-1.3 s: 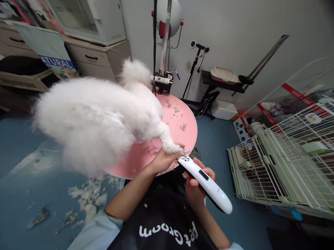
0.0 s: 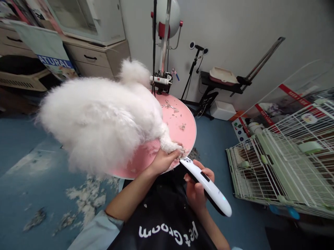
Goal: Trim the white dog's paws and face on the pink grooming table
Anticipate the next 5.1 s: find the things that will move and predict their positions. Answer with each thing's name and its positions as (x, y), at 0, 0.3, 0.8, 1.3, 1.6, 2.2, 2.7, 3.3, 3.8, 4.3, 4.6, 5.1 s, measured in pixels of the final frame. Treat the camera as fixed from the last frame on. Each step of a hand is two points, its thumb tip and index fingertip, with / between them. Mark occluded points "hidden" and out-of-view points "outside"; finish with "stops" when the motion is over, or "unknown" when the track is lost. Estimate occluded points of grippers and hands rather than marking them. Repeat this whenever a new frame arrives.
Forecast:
white and black pet clipper: (206, 186) (208, 185) (211, 181) (211, 183) (209, 175) (197, 206) (180, 193) (179, 193) (179, 185) (177, 181) (179, 182) (190, 183)
fluffy white dog: (109, 119) (110, 119) (110, 120) (109, 120) (109, 120) (110, 119) (109, 118) (108, 116) (103, 112) (104, 114) (107, 114) (108, 115)
left hand: (184, 150)/(181, 145) (183, 150)/(182, 147) (182, 151)/(183, 147) (182, 151)/(182, 149) (179, 151)/(180, 150) (176, 141)/(179, 149) (179, 141)/(181, 146) (181, 139)/(182, 144) (183, 138)/(186, 145) (181, 137)/(185, 145) (182, 138)/(186, 146) (181, 141)/(186, 144)
right hand: (199, 185)/(203, 173) (206, 186)/(204, 172) (212, 184)/(209, 168) (203, 183)/(207, 170) (209, 178)/(206, 165) (179, 196)/(192, 189) (167, 186)/(178, 182) (173, 180)/(178, 181) (176, 175)/(176, 177) (174, 170)/(176, 171) (173, 171)/(178, 171) (177, 175)/(188, 167)

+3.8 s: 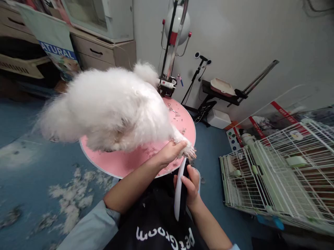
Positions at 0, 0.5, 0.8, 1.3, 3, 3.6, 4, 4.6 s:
white and black pet clipper: (181, 189) (180, 184) (182, 185) (194, 187) (160, 184) (194, 159) (190, 157) (188, 160)
fluffy white dog: (116, 110) (116, 112) (119, 112) (119, 113) (130, 122) (148, 116) (141, 116) (141, 110)
left hand: (189, 142)/(191, 150) (187, 142)/(190, 150) (188, 143)/(191, 150) (187, 145)/(190, 149) (175, 139)/(169, 145) (176, 142)/(169, 143) (173, 143)/(163, 149) (163, 145)/(159, 149)
right hand: (177, 178)/(179, 180) (176, 174)/(179, 174) (175, 174)/(182, 174) (181, 178)/(192, 171) (165, 180)/(161, 176) (193, 160)/(184, 156) (183, 158)/(180, 153) (185, 157)/(181, 154)

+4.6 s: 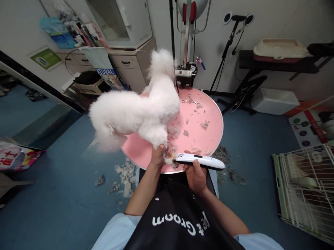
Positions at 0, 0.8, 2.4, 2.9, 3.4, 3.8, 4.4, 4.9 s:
white and black pet clipper: (200, 161) (201, 166) (201, 151) (190, 144) (193, 144) (201, 152) (203, 155) (199, 157)
left hand: (163, 146)/(167, 147) (158, 150)/(163, 152) (171, 151)/(169, 149) unknown
right hand: (195, 158)/(193, 153) (194, 165)/(192, 157) (193, 150)/(193, 147) (187, 140)/(185, 142) (186, 143)/(187, 141) (192, 152)/(196, 147) (191, 153)/(194, 149) (187, 158)/(190, 151)

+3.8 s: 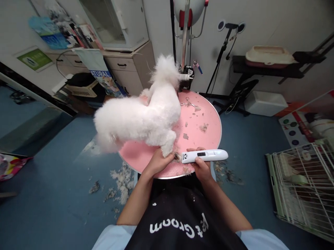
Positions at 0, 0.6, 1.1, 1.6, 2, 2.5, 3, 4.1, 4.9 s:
white and black pet clipper: (204, 156) (206, 159) (202, 162) (203, 165) (208, 157) (201, 152) (194, 157) (202, 177) (204, 165)
left hand: (176, 154)/(175, 153) (177, 155)/(177, 153) (175, 155)/(176, 154) (177, 153)/(178, 153) (178, 157)/(180, 158) (178, 161)/(180, 162) (177, 158)/(178, 159) (177, 162)/(178, 161) (178, 165)/(179, 160)
right hand: (195, 157)/(198, 151) (194, 158)/(197, 153) (190, 163)/(193, 155) (190, 163)/(194, 156) (196, 158)/(200, 152) (193, 156)/(194, 148) (194, 158)/(190, 153) (192, 184)/(186, 173) (198, 178)/(196, 163)

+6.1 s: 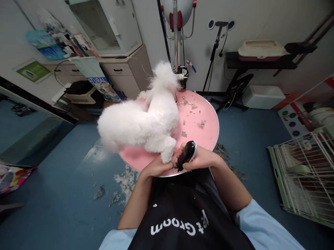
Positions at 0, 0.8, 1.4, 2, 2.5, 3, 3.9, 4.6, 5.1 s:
white and black pet clipper: (187, 155) (195, 152) (184, 171) (173, 188) (179, 171) (183, 173) (154, 168) (189, 163) (171, 172)
fluffy white dog: (145, 119) (144, 119) (143, 119) (140, 118) (134, 122) (129, 120) (118, 117) (109, 115) (104, 116)
left hand: (178, 163)/(180, 158) (174, 164)/(176, 163) (171, 161)/(171, 162) (154, 157)/(166, 165) (152, 148)/(149, 146) unknown
right hand: (186, 167)/(180, 159) (188, 164)/(185, 155) (186, 164)/(182, 166) (171, 192)/(169, 185) (178, 167)/(177, 167) (176, 180)/(174, 171) (150, 173)/(151, 170) (175, 159)/(181, 152) (156, 167)/(168, 158)

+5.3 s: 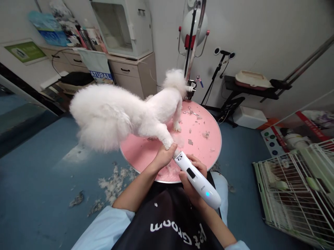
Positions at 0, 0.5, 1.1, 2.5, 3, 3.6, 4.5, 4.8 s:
white and black pet clipper: (197, 179) (199, 187) (180, 189) (179, 188) (184, 195) (180, 189) (206, 180) (207, 184)
fluffy white dog: (131, 115) (131, 114) (129, 112) (124, 113) (125, 113) (126, 112) stops
left hand: (176, 143)/(173, 149) (179, 142)/(176, 152) (180, 138)/(178, 146) (180, 139)/(180, 146) (180, 137)/(181, 146) (178, 136)/(179, 144) stops
right hand: (181, 171)/(191, 165) (182, 179)/(190, 172) (172, 179)/(178, 176) (173, 176)/(177, 176) (174, 184)/(178, 180) (180, 178)/(175, 181) (192, 173)/(199, 169) (192, 176)/(198, 168)

